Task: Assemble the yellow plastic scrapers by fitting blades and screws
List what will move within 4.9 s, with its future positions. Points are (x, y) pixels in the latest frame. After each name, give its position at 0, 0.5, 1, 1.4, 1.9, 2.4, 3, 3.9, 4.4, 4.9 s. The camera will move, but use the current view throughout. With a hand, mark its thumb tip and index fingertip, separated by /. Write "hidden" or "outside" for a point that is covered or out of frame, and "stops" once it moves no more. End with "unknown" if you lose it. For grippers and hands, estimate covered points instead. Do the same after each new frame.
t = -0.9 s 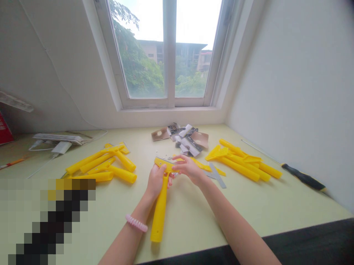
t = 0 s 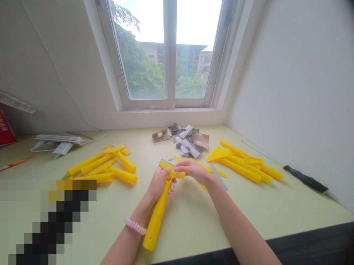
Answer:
yellow plastic scraper with blade: (160, 202) (164, 196) (175, 173) (175, 172) (174, 169) (141, 175) (146, 180) (153, 184) (151, 182) (148, 181)
small clear-handled screwdriver: (169, 180) (169, 180) (169, 180) (169, 180) (169, 180) (169, 180) (169, 180) (169, 180) (169, 180) (183, 167)
left hand: (171, 167)/(173, 168) (169, 164)/(168, 161) (177, 187)/(184, 169) (171, 184)/(184, 169) (171, 180)/(182, 164) (147, 160)/(139, 150) (154, 164)/(151, 151) (163, 172)/(161, 156) (160, 169)/(156, 155) (155, 166)/(150, 154)
right hand: (176, 170)/(174, 172) (180, 167)/(181, 169) (183, 166)/(185, 169) (183, 166)/(185, 169) (182, 159)/(182, 164) (164, 167)/(163, 165) (174, 158)/(172, 161) (175, 160)/(174, 161) (177, 161)/(175, 161) (187, 165)/(185, 167)

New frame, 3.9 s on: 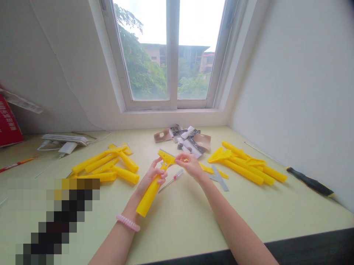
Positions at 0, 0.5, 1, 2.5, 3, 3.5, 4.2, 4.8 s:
small clear-handled screwdriver: (174, 179) (174, 179) (184, 167) (184, 156) stops
left hand: (165, 172)/(163, 156) (162, 169)/(158, 155) (157, 166)/(152, 154) (161, 169)/(156, 156) (162, 171)/(158, 157) (165, 173)/(161, 158) stops
right hand: (176, 160)/(176, 161) (178, 161)/(177, 161) (189, 165)/(186, 167) (191, 155)/(186, 156) (190, 156)/(185, 154) (192, 152)/(189, 155) (190, 157)/(188, 155) (190, 156)/(188, 155)

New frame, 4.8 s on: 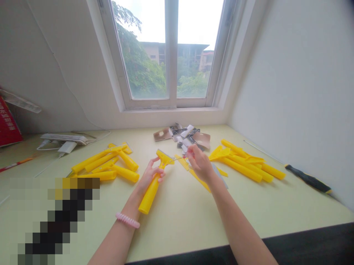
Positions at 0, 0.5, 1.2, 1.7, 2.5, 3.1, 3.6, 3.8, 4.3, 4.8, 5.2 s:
small clear-handled screwdriver: (186, 156) (185, 156) (186, 158) (187, 158) (185, 161) (184, 161) (189, 148) (185, 148) (174, 152) (180, 148) (177, 148)
left hand: (163, 171)/(160, 158) (163, 171)/(160, 158) (164, 171)/(161, 158) (164, 171)/(161, 158) (164, 171)/(161, 158) (164, 170)/(160, 157) (158, 165)/(152, 153) (159, 165)/(153, 153) (160, 166)/(154, 153) (163, 169)/(160, 156) (167, 173)/(165, 158)
right hand: (189, 154)/(188, 153) (190, 156)/(190, 154) (188, 154)/(188, 154) (190, 154)/(188, 155) (187, 157)/(187, 159) (185, 159)/(185, 161) (201, 143)/(192, 145) (184, 149)/(182, 153) (176, 157)/(175, 158) (175, 154)/(174, 155) (170, 156)/(169, 157)

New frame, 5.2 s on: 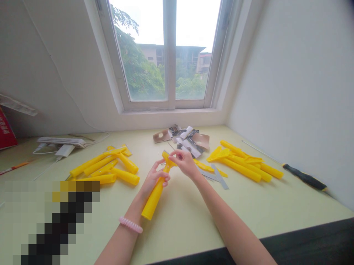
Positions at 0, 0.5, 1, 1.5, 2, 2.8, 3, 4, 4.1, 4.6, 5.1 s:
small clear-handled screwdriver: (177, 149) (174, 150) (175, 151) (182, 152) (183, 157) (181, 155) (181, 156) (180, 155) (180, 155) (180, 155) (178, 157)
left hand: (168, 174)/(165, 160) (168, 176)/(166, 160) (166, 172)/(162, 158) (165, 171)/(160, 157) (164, 171)/(160, 157) (165, 171)/(161, 157) (165, 172)/(161, 157) (164, 171)/(160, 155) stops
right hand: (170, 157)/(170, 158) (170, 158)/(170, 159) (175, 154)/(175, 153) (185, 152)/(184, 154) (183, 157)/(187, 159) (183, 155)/(184, 157) (182, 155)/(183, 157) (183, 153)/(184, 156) (183, 153)/(184, 156) (182, 154)/(184, 157) (180, 156)/(183, 159)

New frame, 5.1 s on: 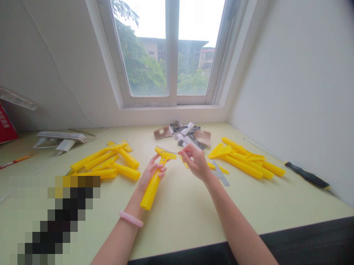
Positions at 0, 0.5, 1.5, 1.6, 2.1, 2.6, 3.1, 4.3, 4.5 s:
left hand: (164, 165)/(160, 151) (165, 167)/(161, 152) (168, 170)/(165, 156) stops
right hand: (182, 152)/(184, 155) (183, 152)/(184, 154) (188, 149)/(190, 148) stops

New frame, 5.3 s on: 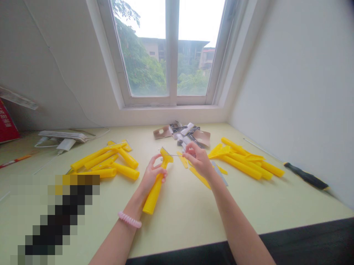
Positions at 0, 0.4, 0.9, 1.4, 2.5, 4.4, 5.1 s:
yellow plastic scraper with blade: (158, 182) (157, 181) (158, 181) (158, 180) (158, 181) hidden (143, 159)
small clear-handled screwdriver: (183, 155) (183, 155) (182, 156) (181, 156) (182, 155) (177, 158) (177, 161)
right hand: (186, 154)/(187, 155) (184, 155)/(188, 156) (183, 154)/(189, 157) (180, 156)/(185, 157) (181, 155)/(186, 158) (180, 160)/(174, 158) (195, 153)/(193, 148)

